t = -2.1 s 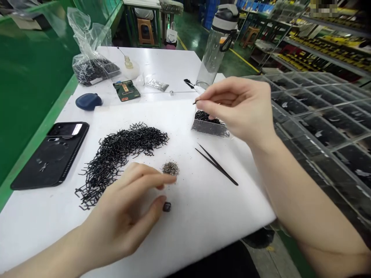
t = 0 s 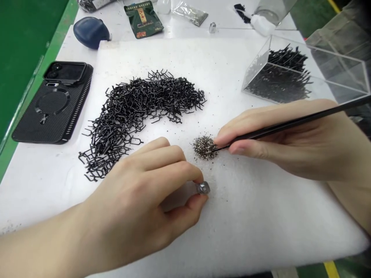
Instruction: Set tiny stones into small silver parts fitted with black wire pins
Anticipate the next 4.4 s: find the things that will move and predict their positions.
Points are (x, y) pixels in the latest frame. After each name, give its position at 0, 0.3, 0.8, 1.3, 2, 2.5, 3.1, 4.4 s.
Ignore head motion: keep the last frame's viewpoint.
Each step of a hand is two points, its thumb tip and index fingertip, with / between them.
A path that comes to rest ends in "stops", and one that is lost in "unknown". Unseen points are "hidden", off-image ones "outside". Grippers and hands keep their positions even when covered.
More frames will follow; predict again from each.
small silver metal block: (203, 188) (204, 188) (201, 180) stops
black tweezers: (294, 123) (293, 125) (295, 133) (274, 156) (270, 152) stops
left hand: (194, 184)/(200, 190) (195, 184)/(197, 190) (192, 176)/(196, 181) (193, 175)/(196, 182) (193, 174)/(198, 179) (193, 176)/(200, 181) (193, 175)/(201, 183) (193, 175)/(199, 179)
right hand: (217, 149)/(217, 148) (217, 153)/(215, 155) (220, 160)/(222, 163) (217, 188)/(209, 192) (215, 177)/(212, 190) (218, 179)/(211, 191) (219, 182)/(216, 191) (217, 176)/(209, 185)

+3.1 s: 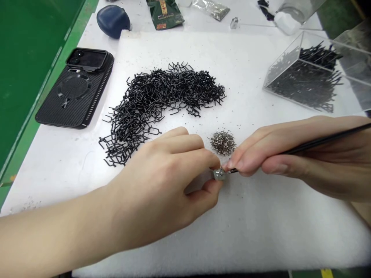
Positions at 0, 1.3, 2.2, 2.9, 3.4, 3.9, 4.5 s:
black tweezers: (301, 148) (303, 146) (301, 144) (298, 148) (325, 125) (328, 139) hidden
right hand: (239, 176)/(243, 181) (238, 170)/(235, 175) (243, 166)/(244, 173) (242, 170)/(242, 173) (245, 150)/(244, 150) (245, 162)/(248, 172) (255, 156)/(259, 171)

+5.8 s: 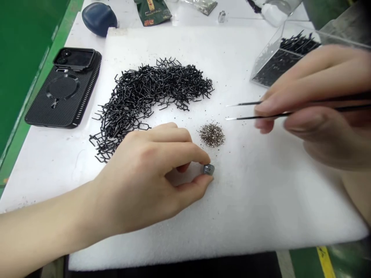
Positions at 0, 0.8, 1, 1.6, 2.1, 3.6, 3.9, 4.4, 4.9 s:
small silver metal block: (209, 169) (212, 171) (214, 175) (214, 163) (204, 138) (195, 108) (196, 111) (197, 117) (198, 117)
bent black wire pin: hidden hidden hidden (206, 63) (244, 70) (236, 104) (225, 107) (221, 114) (221, 117)
left hand: (199, 168)/(204, 171) (210, 179)/(218, 179) (212, 186)/(219, 184) (216, 185)/(233, 165) (227, 175)/(217, 133) unknown
right hand: (251, 121)/(250, 109) (252, 98)/(230, 104) (184, 102)/(181, 106) (186, 54)/(214, 52) (233, 60)/(247, 61) unknown

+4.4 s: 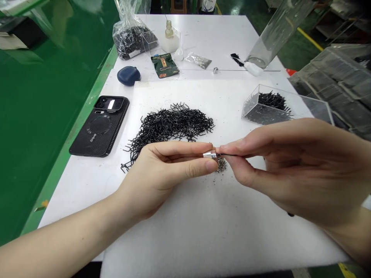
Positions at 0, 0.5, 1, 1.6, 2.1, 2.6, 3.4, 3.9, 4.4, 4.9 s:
small silver metal block: (210, 155) (211, 155) (213, 162) (215, 162) (215, 162) (215, 163) (217, 164) (220, 179) (224, 194) (227, 208)
bent black wire pin: (226, 154) (226, 156) (230, 163) (230, 162) (231, 161) (231, 160) (231, 161) (246, 133) (242, 138) (242, 137)
left hand: (235, 170)/(216, 147) (235, 173)/(215, 150) (234, 176)/(216, 158) (238, 180)/(213, 157) (233, 179)/(212, 157) (233, 182)/(213, 160) (239, 174)/(215, 157) (231, 209)/(239, 220) (224, 196)/(245, 157) (213, 190)/(262, 148)
right hand: (228, 155)/(226, 163) (231, 153)/(226, 168) (227, 160)/(225, 179) (229, 158)/(239, 165) (225, 161)/(238, 164) (224, 161)/(237, 164) (223, 161)/(239, 164) (234, 140)/(267, 126) (229, 144)/(259, 131) (231, 142)/(259, 128)

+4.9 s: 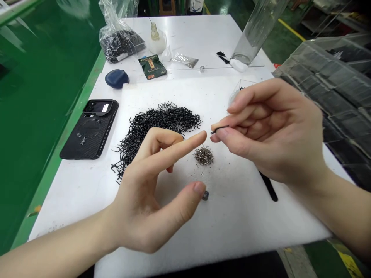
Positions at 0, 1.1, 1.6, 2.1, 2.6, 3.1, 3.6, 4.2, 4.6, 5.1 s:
small silver metal block: (205, 195) (205, 195) (205, 193) (208, 190) (210, 189) (209, 189) (209, 189) (209, 189) (209, 189) (207, 183)
black tweezers: (265, 180) (265, 180) (265, 180) (270, 164) hidden (248, 131) (247, 134) (249, 136) stops
bent black wire pin: (219, 129) (224, 123) (267, 81) hidden hidden hidden hidden hidden hidden hidden
left hand: (196, 182)/(231, 137) (193, 175)/(232, 124) (194, 192)/(218, 198) (197, 189)/(213, 188) (202, 185)/(210, 190) (205, 184)/(211, 192) (203, 184)/(209, 192) (201, 185)/(208, 192) (202, 184)/(208, 193) (199, 181)/(207, 185)
right hand: (211, 135)/(230, 119) (216, 125)/(237, 114) (265, 84)/(269, 81) (245, 157)/(256, 146) (237, 117)/(228, 123) (220, 157)/(217, 156) (218, 155)/(217, 152) (217, 156)/(214, 153) (218, 156)/(215, 154) (219, 156)/(218, 152)

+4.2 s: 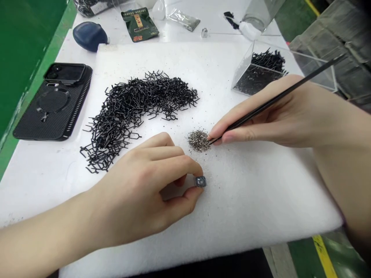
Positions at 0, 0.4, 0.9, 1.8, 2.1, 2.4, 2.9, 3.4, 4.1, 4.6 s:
small silver metal block: (201, 181) (200, 181) (198, 174) (197, 174) (197, 174) (197, 174) stops
left hand: (192, 176)/(199, 183) (192, 175)/(199, 185) (189, 171)/(198, 176) (190, 172)/(197, 180) (191, 173)/(198, 178) (193, 171)/(196, 174) (192, 178)/(189, 190) (198, 173)/(192, 177) stops
right hand: (213, 141)/(210, 138) (214, 141)/(211, 138) (216, 141)/(215, 135) (210, 171)/(204, 167) (214, 172)/(203, 168) (211, 177)/(201, 178) (206, 170)/(207, 178) (206, 163)/(206, 169) (211, 195)/(179, 153) (210, 168)/(206, 177)

